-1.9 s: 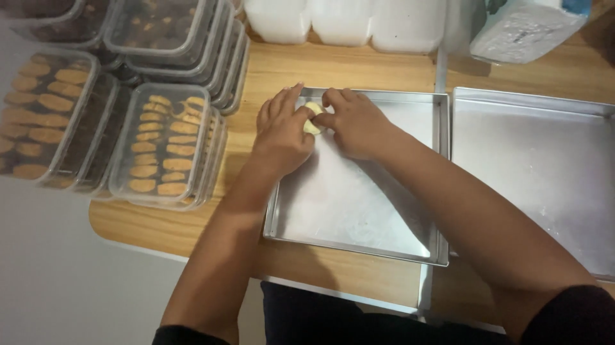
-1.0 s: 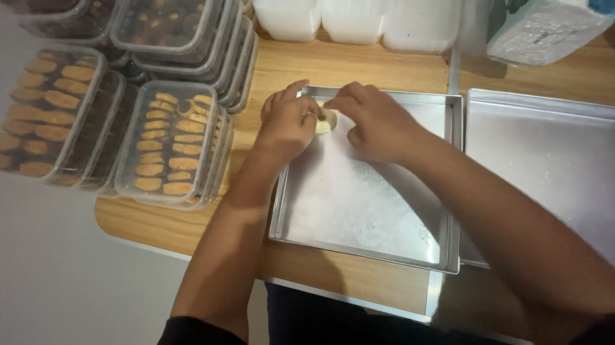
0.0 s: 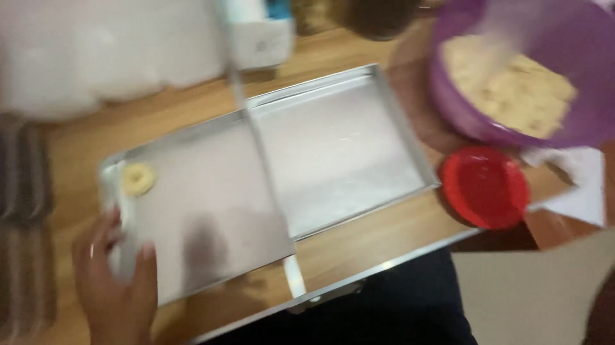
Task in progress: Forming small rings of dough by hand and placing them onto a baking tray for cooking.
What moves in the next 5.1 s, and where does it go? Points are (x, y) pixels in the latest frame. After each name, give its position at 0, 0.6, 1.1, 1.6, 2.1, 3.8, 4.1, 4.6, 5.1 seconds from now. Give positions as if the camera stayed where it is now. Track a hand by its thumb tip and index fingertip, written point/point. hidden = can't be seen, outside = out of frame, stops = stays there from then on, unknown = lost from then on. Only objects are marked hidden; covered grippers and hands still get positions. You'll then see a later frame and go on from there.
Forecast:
left hand: (144, 244)/(114, 211) (235, 252)/(218, 238) (206, 267)/(199, 267) (199, 276)/(198, 270) (200, 272)/(199, 266) (242, 245)/(243, 231) (298, 148)/(341, 146) (261, 174)/(317, 130) (208, 174)/(258, 122)
right hand: (562, 90)/(557, 80) (538, 85)/(537, 71) (497, 94)/(488, 82) (503, 90)/(499, 88) (536, 69)/(526, 54) unknown

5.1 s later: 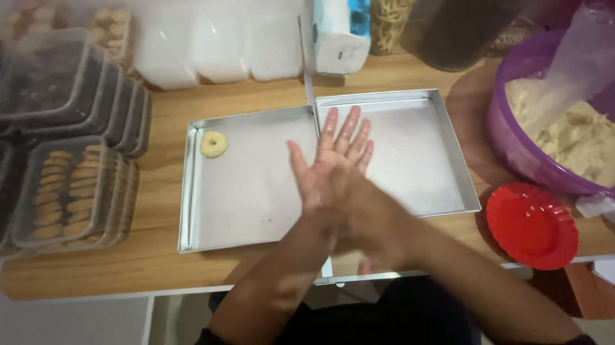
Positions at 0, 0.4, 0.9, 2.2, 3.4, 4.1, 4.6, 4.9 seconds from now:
small pale dough piece: hidden hidden hidden hidden (337, 189) (335, 195) (323, 202) (322, 205)
left hand: (298, 143)/(348, 113) (311, 142)/(352, 121) (275, 152)/(342, 121) (274, 157)/(332, 118) (281, 156)/(335, 131) (283, 161)/(350, 136) (265, 161)/(342, 124) (266, 164)/(345, 128)
right hand: (369, 260)/(323, 187) (358, 278)/(301, 213) (352, 258)/(315, 175) (355, 279)/(300, 186) (332, 236)/(300, 163) (412, 206)/(342, 127) (373, 298)/(333, 212) (359, 295)/(328, 212)

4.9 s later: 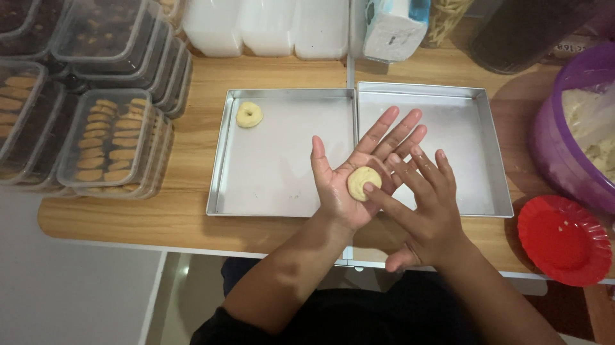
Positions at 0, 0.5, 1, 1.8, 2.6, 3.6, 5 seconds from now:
small pale dough piece: (364, 183) hidden hidden (408, 182) (432, 166) (392, 186) (389, 190)
left hand: (315, 135)/(397, 110) (361, 149)/(425, 132) (319, 141)/(377, 110) (418, 200)/(411, 131) (388, 172)/(382, 132) (326, 157)/(387, 129) (355, 188)/(363, 132)
right hand: (392, 275)/(369, 192) (353, 263)/(332, 173) (369, 296)/(319, 233) (430, 172)/(397, 138) (451, 138)/(424, 150) (393, 216)/(386, 143) (374, 229)/(350, 149)

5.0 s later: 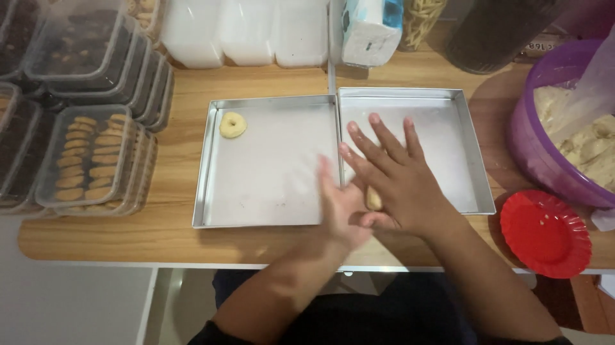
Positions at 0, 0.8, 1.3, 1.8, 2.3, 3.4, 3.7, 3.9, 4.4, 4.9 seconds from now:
small pale dough piece: (374, 197) hidden hidden (370, 187) (351, 191) (370, 181) (402, 172) (401, 177) (386, 178) (390, 174)
left hand: (341, 197)/(347, 140) (314, 149)/(367, 135) (339, 171)/(383, 148) (321, 155)/(374, 146) (301, 149)/(368, 126) (311, 150)/(365, 122) (392, 185)/(394, 161) (398, 190)/(395, 173) (383, 185)/(383, 179) (385, 185)/(386, 179)
right hand: (360, 237)/(333, 158) (350, 250)/(322, 190) (357, 272)/(321, 201) (375, 217)/(356, 146) (387, 267)/(362, 200) (361, 209)/(372, 186) (417, 184)/(389, 167) (399, 191)/(391, 179) (387, 184)/(389, 179) (390, 181)/(391, 178)

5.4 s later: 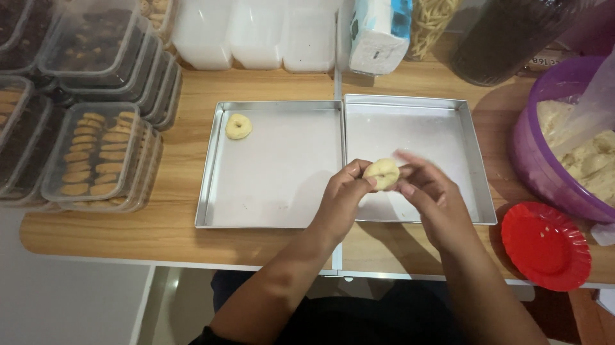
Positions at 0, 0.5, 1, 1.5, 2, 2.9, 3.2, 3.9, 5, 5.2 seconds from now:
small pale dough piece: (381, 174) (387, 174) (391, 179) (395, 179) (399, 189) (391, 188) (387, 191) (430, 192) (376, 199) (371, 197)
left hand: (372, 180)/(381, 177) (386, 185)/(387, 181) (395, 205)/(386, 190) (361, 202)/(391, 193) (340, 195)/(398, 192) (332, 197)/(408, 193) (332, 198)/(404, 189) (356, 222)/(425, 188) (340, 148)/(404, 159) (330, 153)/(393, 159)
right hand: (400, 187)/(399, 162) (392, 203)/(392, 182) (453, 203)/(393, 175) (474, 200)/(387, 177) (469, 218)/(387, 181) (452, 226)/(377, 188) (453, 235)/(375, 196) (463, 263)/(450, 191) (381, 205)/(370, 177) (384, 196)/(381, 163)

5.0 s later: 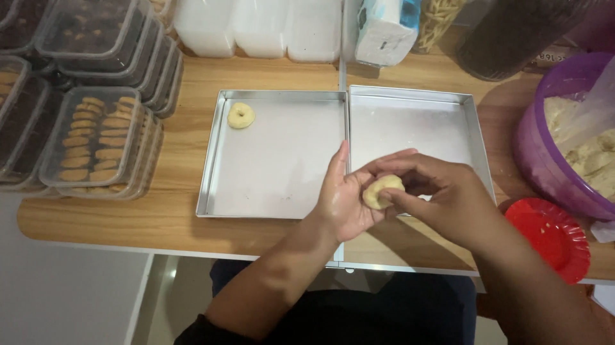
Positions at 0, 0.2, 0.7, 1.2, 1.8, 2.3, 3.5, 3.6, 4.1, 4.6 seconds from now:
small pale dough piece: (381, 192) (377, 190) (374, 189) (369, 188) (371, 187) (376, 194) (374, 192) (374, 191) (381, 191) (405, 189)
left hand: (346, 139)/(411, 152) (336, 144)/(400, 152) (307, 157)/(384, 131) (304, 161)/(378, 128) (308, 158)/(381, 130) (312, 163)/(383, 138) (308, 156)/(385, 131) (307, 160)/(383, 131) (342, 158)/(364, 142) (409, 200)/(403, 171)
right hand: (387, 197)/(377, 169) (391, 188)/(390, 155) (390, 226)/(397, 165) (391, 219)/(393, 179) (370, 215)/(370, 190) (374, 215)/(381, 199) (381, 218)/(378, 197) (376, 225)/(377, 195) (377, 207)/(380, 199) (424, 192)/(390, 188)

